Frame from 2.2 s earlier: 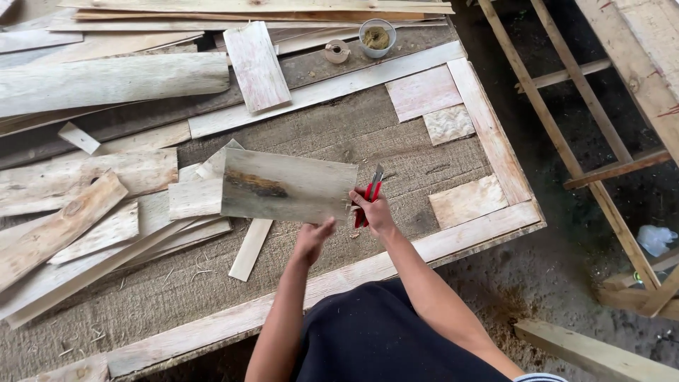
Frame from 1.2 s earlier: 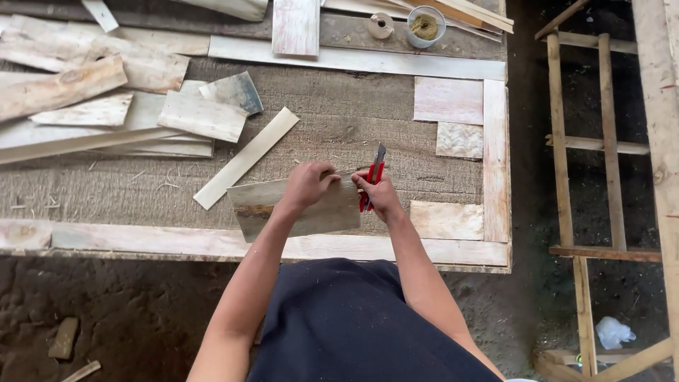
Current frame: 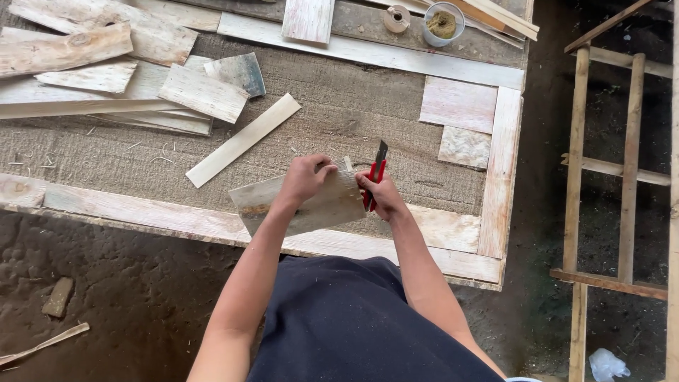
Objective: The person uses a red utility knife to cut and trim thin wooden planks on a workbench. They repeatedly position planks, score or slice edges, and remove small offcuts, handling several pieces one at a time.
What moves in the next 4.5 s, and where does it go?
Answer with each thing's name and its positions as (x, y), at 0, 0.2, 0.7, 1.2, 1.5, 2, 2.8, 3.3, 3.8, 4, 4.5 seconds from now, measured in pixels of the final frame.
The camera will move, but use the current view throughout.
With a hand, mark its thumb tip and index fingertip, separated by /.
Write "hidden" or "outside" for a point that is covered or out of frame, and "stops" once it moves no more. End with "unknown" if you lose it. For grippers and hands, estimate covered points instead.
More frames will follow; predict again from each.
red utility knife: (376, 176) (372, 176) (376, 176) (376, 181) (372, 181) (373, 184) (374, 190) (375, 194) (375, 190) (382, 189) (373, 181)
left hand: (336, 170)/(333, 166) (334, 170)/(333, 165) (347, 164)/(341, 162) (341, 158)/(337, 159) (340, 156)/(335, 158) (334, 149)/(329, 149) (331, 147)/(327, 148) (330, 147)/(326, 149) (335, 151)/(332, 153) (334, 147)/(332, 151) (332, 153)/(323, 157)
right hand: (352, 174)/(353, 179) (351, 175)/(351, 178) (358, 173)/(358, 178) (354, 182)/(355, 184) (354, 179)/(354, 183) (355, 185)/(357, 189) (353, 193)/(355, 196) (355, 197)/(356, 199) (356, 194)/(359, 192) (362, 192)/(361, 188) (352, 197)/(354, 192)

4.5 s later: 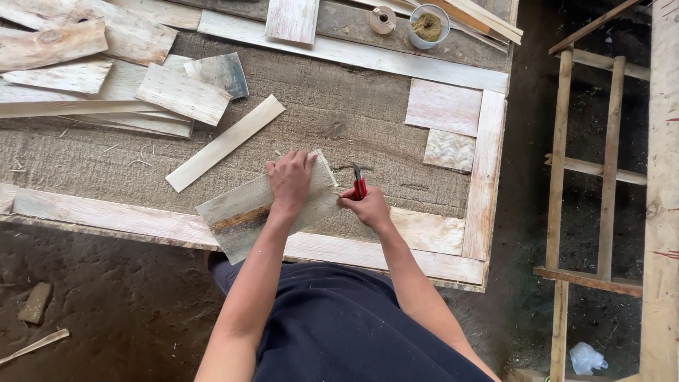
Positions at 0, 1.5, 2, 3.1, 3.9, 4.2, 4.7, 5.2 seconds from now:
wide thin plank with a dark streak: (269, 206) (280, 216) (286, 215) (286, 217) (294, 218) (288, 220) stops
left hand: (316, 156)/(308, 161) (328, 170)/(322, 172) (332, 172)/(328, 174) (336, 180)/(331, 181) (340, 184)/(338, 183) (340, 185)/(339, 188) (338, 182)/(335, 186) (329, 175)/(328, 176)
right hand: (337, 202)/(339, 196) (343, 194)/(346, 193) (345, 188)/(345, 191) (348, 189)/(348, 187) (353, 185)/(351, 182) (343, 188)/(349, 187) (346, 184)/(352, 182) (344, 195)/(346, 190)

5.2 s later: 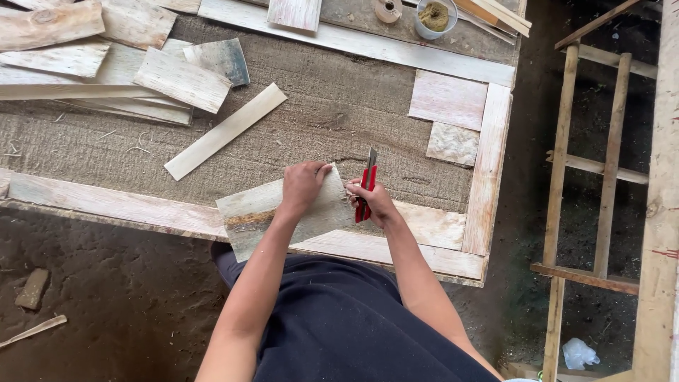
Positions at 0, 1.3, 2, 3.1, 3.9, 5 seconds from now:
red utility knife: (367, 186) (368, 184) (366, 181) (342, 157) (329, 162) (352, 201)
wide thin plank with a dark streak: (286, 211) (287, 209) (288, 213) (270, 204) (283, 194) (276, 186)
bunch of small wood offcuts: (351, 194) (354, 193) hidden (275, 149) stops
left hand: (331, 166)/(330, 168) (335, 169)/(334, 171) (339, 180)/(339, 179) (306, 171)/(309, 165) (315, 162)/(310, 161) (303, 151)/(302, 151)
right hand: (346, 187)/(348, 183) (343, 188)/(348, 184) (344, 181)/(348, 181) (332, 168)/(337, 172) (328, 173)/(331, 179) (344, 199)/(342, 205)

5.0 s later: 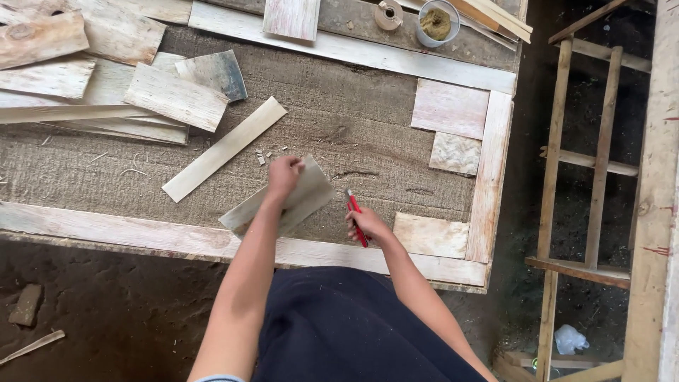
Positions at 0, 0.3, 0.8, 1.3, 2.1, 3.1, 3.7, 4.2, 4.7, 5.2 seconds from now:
red utility knife: (356, 216) (358, 210) (370, 209) (384, 223) (458, 231) (479, 216) stops
wide thin plank with a dark streak: (279, 204) (311, 178) (311, 157) (325, 178) (399, 203) (426, 194) stops
left hand: (306, 168)/(304, 167) (272, 144)/(270, 138) (259, 158)/(244, 154) (277, 172)/(271, 160) (349, 202)/(346, 188) (384, 201)/(380, 184) stops
right hand: (348, 216)/(347, 221) (353, 197)/(348, 209) (357, 201)/(359, 199) (366, 217)/(372, 217) (444, 235)/(445, 228) (468, 218)/(467, 211) stops

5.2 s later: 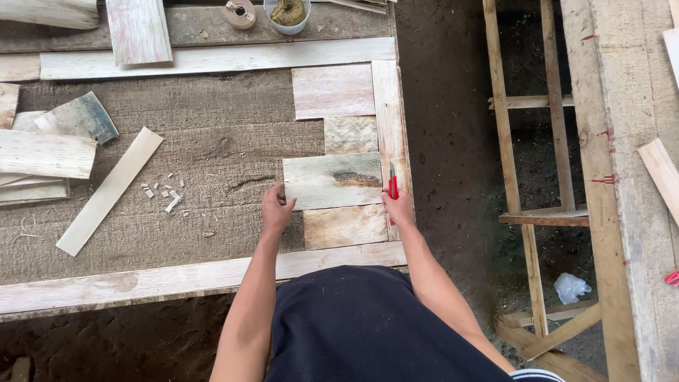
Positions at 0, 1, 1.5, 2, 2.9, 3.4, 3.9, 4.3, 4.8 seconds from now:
red utility knife: (393, 188) (390, 138) (390, 138) (390, 138) (390, 140) (398, 167) (398, 185) stops
left hand: (294, 200)/(282, 184) (323, 156)/(322, 145) (323, 155)/(322, 147) (325, 156)/(323, 148) (327, 158)/(324, 149) (289, 177)/(285, 165) (286, 206)/(279, 193) stops
right hand: (380, 195)/(381, 190) (379, 145)/(377, 143) (379, 145)/(377, 142) (378, 145)/(377, 140) (379, 145)/(378, 140) (385, 174)/(385, 170) (386, 193)/(386, 187) stops

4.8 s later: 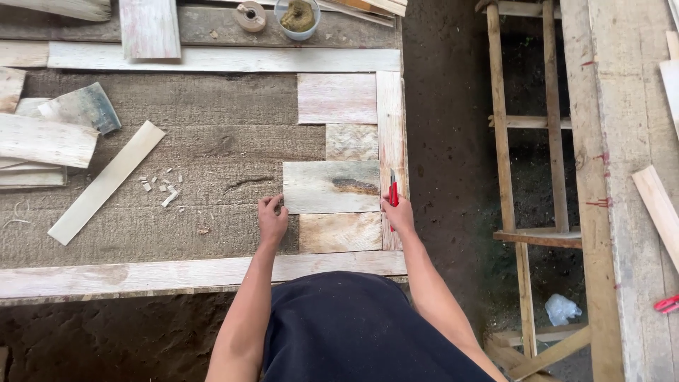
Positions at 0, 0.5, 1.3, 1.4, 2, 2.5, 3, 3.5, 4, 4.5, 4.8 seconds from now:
red utility knife: (393, 195) (332, 209) (233, 215) (236, 215) (225, 211) (223, 212) (179, 206) (228, 217) (272, 238) (296, 240) (303, 236)
short mottled thin plank: (45, 140) (45, 140) (45, 140) (45, 140) (45, 140) (32, 130) (97, 144) (169, 199) (217, 227) (244, 236) (253, 233)
left hand: (283, 209)/(282, 195) (239, 252)/(241, 240) (122, 252)/(125, 244) (108, 239)/(109, 230) (65, 171)/(69, 138) (58, 138)/(71, 133) (45, 141)/(30, 129) (126, 201)/(123, 185) (188, 233)/(180, 216) (217, 241)/(206, 224) (225, 239)/(216, 222)
right hand: (382, 203)/(381, 198) (322, 218)/(325, 214) (219, 231)/(238, 223) (222, 232)/(242, 223) (218, 226)/(229, 222) (214, 226)/(223, 227) (155, 195)/(173, 195) (206, 219)/(217, 225) (254, 242)/(259, 236) (282, 251)/(285, 241) (290, 247)/(293, 236)

